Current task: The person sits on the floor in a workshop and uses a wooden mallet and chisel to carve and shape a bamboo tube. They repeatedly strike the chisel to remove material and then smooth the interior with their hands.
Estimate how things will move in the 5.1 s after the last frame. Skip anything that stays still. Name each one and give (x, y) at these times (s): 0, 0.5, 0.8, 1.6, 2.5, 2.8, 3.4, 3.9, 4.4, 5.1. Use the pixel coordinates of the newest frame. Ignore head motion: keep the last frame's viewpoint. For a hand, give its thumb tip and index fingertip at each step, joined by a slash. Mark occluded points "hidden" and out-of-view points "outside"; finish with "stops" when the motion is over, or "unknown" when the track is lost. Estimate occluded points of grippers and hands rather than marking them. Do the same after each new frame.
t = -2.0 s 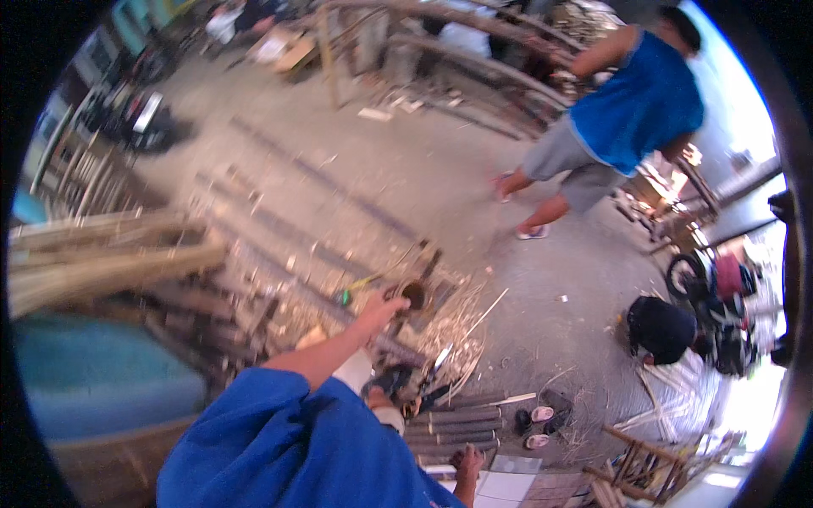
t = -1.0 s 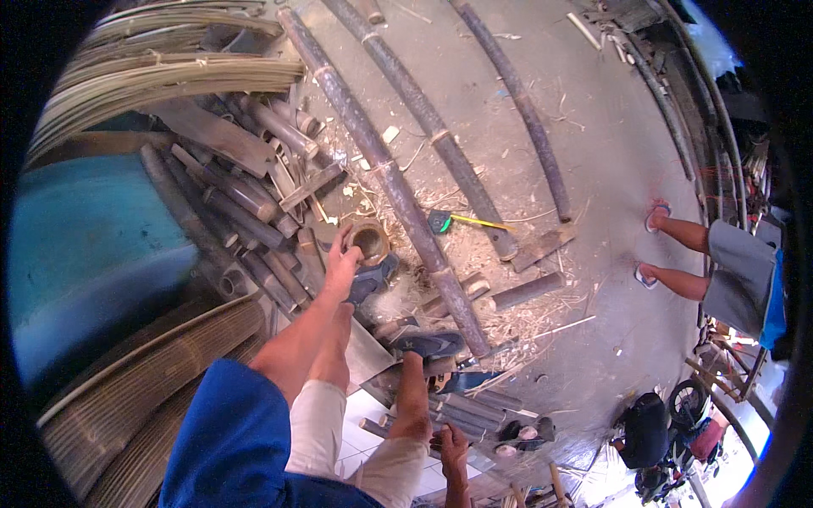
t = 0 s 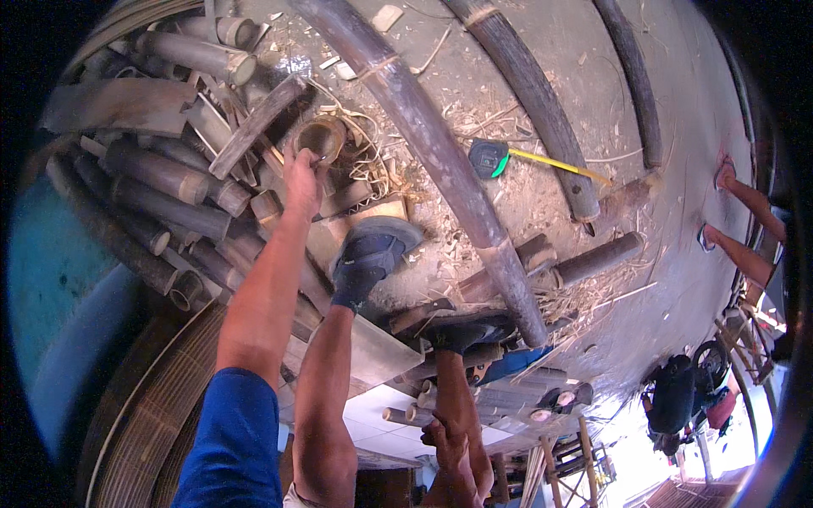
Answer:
dark flip-flop sandal: (380, 243) (380, 243) (380, 243) (359, 251) (385, 394) (503, 352) hidden hidden hidden hidden
left hand: (311, 151)/(297, 133) (293, 162)/(299, 154) (361, 214)/(341, 182) (356, 226)/(360, 204) (361, 371)/(366, 349) (511, 351)/(524, 322) (485, 395)/(477, 361) (420, 332)/(411, 318) (476, 309)/(497, 280) outside
right hand: (440, 418)/(434, 414) (432, 412)/(424, 404) (437, 411)/(424, 402) (481, 404)/(463, 391) (555, 420)/(544, 410) (538, 392)/(532, 386) (502, 355)/(506, 351) (491, 357)/(499, 350) (470, 419)/(486, 403) (506, 323)/(515, 323)

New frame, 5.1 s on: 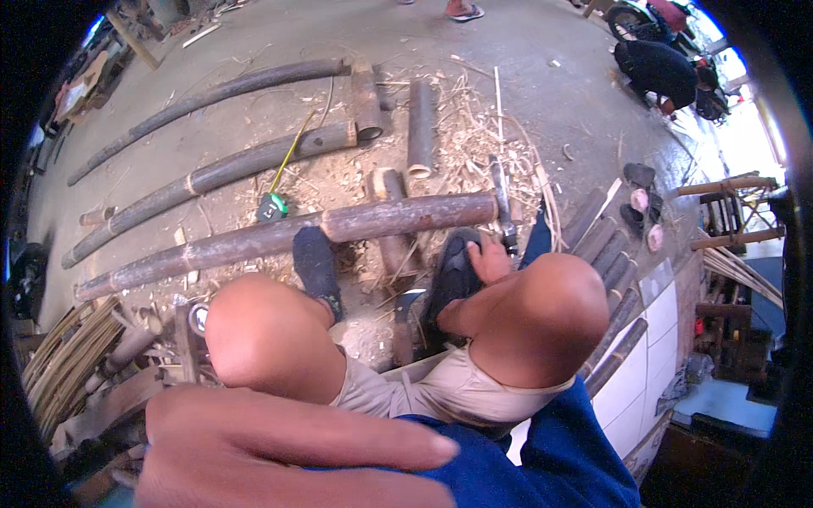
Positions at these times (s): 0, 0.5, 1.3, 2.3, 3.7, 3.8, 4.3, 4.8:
dark flip-flop sandal: (455, 276) (469, 256) (581, 254) hidden hidden hidden hidden (561, 265)
green and black tape measure: (272, 208) (272, 208) (272, 208) (278, 210) (241, 213) stops
left hand: outside (140, 300)/(138, 261) (126, 308)/(130, 271) (291, 222)/(271, 190) (300, 308)/(311, 306) (303, 323)/(310, 319) (230, 218)/(240, 214) (261, 199)/(259, 188)
right hand: (470, 243)/(482, 233) (488, 222)/(493, 217) (595, 240)/(598, 240) (640, 214)/(643, 195) (601, 211)/(597, 180) (617, 215)/(619, 193) (631, 284)/(632, 269) (499, 345)/(519, 323)

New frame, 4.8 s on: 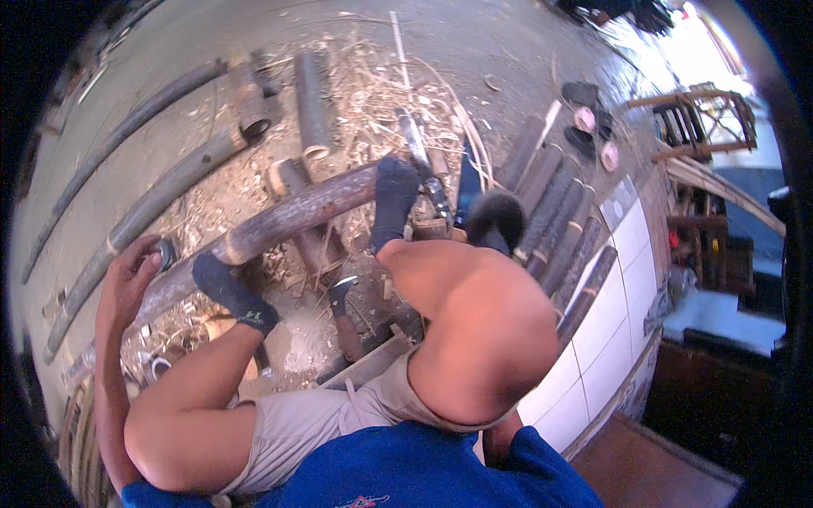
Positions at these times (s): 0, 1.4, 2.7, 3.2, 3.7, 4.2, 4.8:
dark flip-flop sandal: (495, 221) (449, 220) stops
wide chisel with brown wooden handle: (344, 320) (355, 260) (162, 241) (202, 206) stops
chisel with pale wooden handle: (218, 371) (218, 371) (218, 371) (218, 371) (218, 371) (215, 358) (130, 404)
thick brown bamboo mallet: hidden hidden (597, 136) (598, 142) (552, 129) (540, 124) (510, 140)
left hand: (154, 258)/(154, 242) (351, 292)/(353, 257) (166, 257)/(148, 237) (181, 239)/(164, 226) (229, 377)/(213, 386) (224, 357)/(215, 361) (126, 397)/(129, 393)
right hand: (441, 326)/(460, 296) (460, 278)/(468, 253) (387, 240)/(397, 225) (488, 256)/(495, 243) (520, 202)/(519, 198) (519, 192)/(511, 192) (525, 205)/(510, 210)

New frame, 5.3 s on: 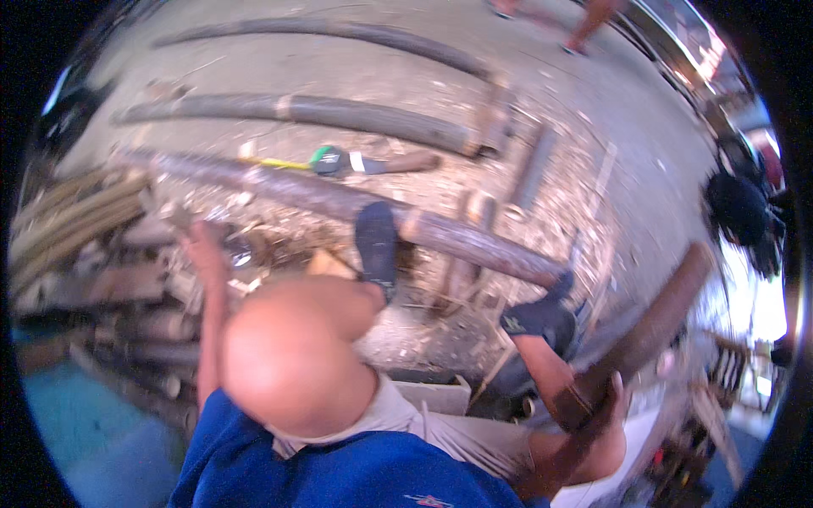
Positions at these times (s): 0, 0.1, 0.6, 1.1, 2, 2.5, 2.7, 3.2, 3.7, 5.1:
chisel with pale wooden handle: (197, 229) (188, 190) (535, 248) (532, 284) (519, 293) (548, 286) (549, 275) (547, 264) (545, 264) (538, 263)
thick brown bamboo mallet: (644, 339) (648, 338) (631, 350) (623, 339) (626, 329) (619, 340) (620, 339) (678, 360) (712, 417) (626, 323)
left hand: (205, 215)/(202, 210) (197, 192)/(181, 175) (522, 262)/(536, 225) (524, 296)/(535, 278) (501, 303)/(519, 283) (544, 297)/(545, 276) (546, 288)/(546, 266) (544, 280)/(544, 257) (541, 277)/(538, 258) (536, 274)/(531, 257)
right hand: (622, 383)/(593, 379) (613, 388)/(587, 378) (586, 394)/(584, 371) (582, 377)/(577, 359) (572, 365)/(563, 342) (567, 388)/(580, 373) (569, 386)/(585, 371) (631, 379)/(637, 367) (677, 409)/(675, 387) (602, 369)/(612, 355)

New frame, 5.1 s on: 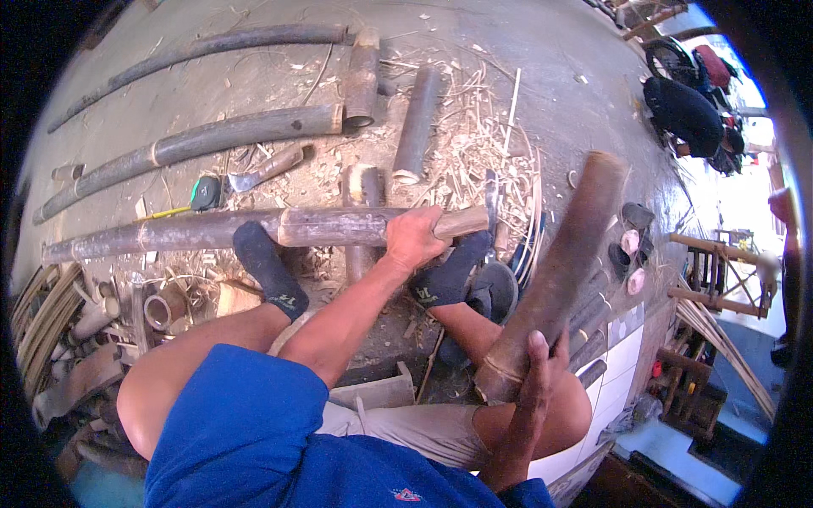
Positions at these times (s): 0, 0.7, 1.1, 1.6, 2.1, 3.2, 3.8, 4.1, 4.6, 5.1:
chisel with pale wooden handle: (445, 226) (233, 106) (101, 320) (114, 295) (245, 108) (305, 211) (315, 211) (317, 209) (321, 211) (326, 212)
thick brown bamboo mallet: (561, 276) (479, 293) (498, 316) (616, 295) (521, 204) (252, 101) hidden (213, 157) (251, 174) (255, 202)
left hand: (446, 238)/(435, 221) (246, 126)/(237, 115) (96, 300)/(101, 303) (120, 283)/(119, 281) (279, 103)/(276, 90) (322, 200)/(324, 207) (325, 201)/(326, 202) (333, 200)/(334, 201) stops
right hand: (537, 341)/(555, 313) (507, 343)/(462, 330) (455, 397)/(451, 353) (467, 400)/(486, 339) (457, 334)/(517, 284) (317, 235)/(346, 19) unknown

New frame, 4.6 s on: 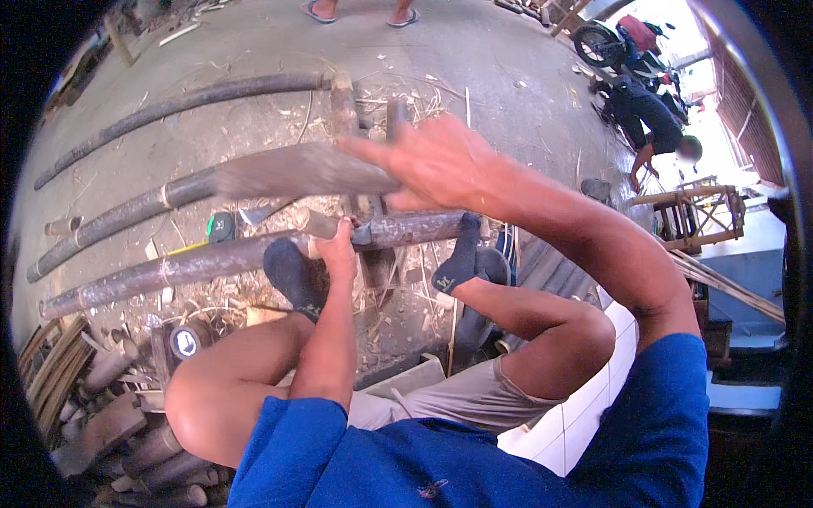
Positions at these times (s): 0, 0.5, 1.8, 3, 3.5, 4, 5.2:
chisel with pale wooden handle: (333, 229) (336, 230) (308, 222) (319, 222) (462, 216) (458, 230) (151, 328)
thick brown bamboo mallet: (311, 171) (314, 193) (538, 261) (500, 233) (525, 226) (547, 224) (519, 221)
left hand: (346, 218)/(345, 217) (345, 219)/(340, 217) (322, 214)/(330, 216) (340, 212)/(341, 215) (473, 228)/(465, 213) (461, 245)/(454, 223) (163, 316)/(156, 312)
right hand: (393, 195)/(343, 140) (392, 211)/(351, 167) (561, 267)/(528, 247) (479, 278)/(485, 263) (498, 269)/(499, 252) (525, 263)/(529, 242) (525, 298)/(527, 279)

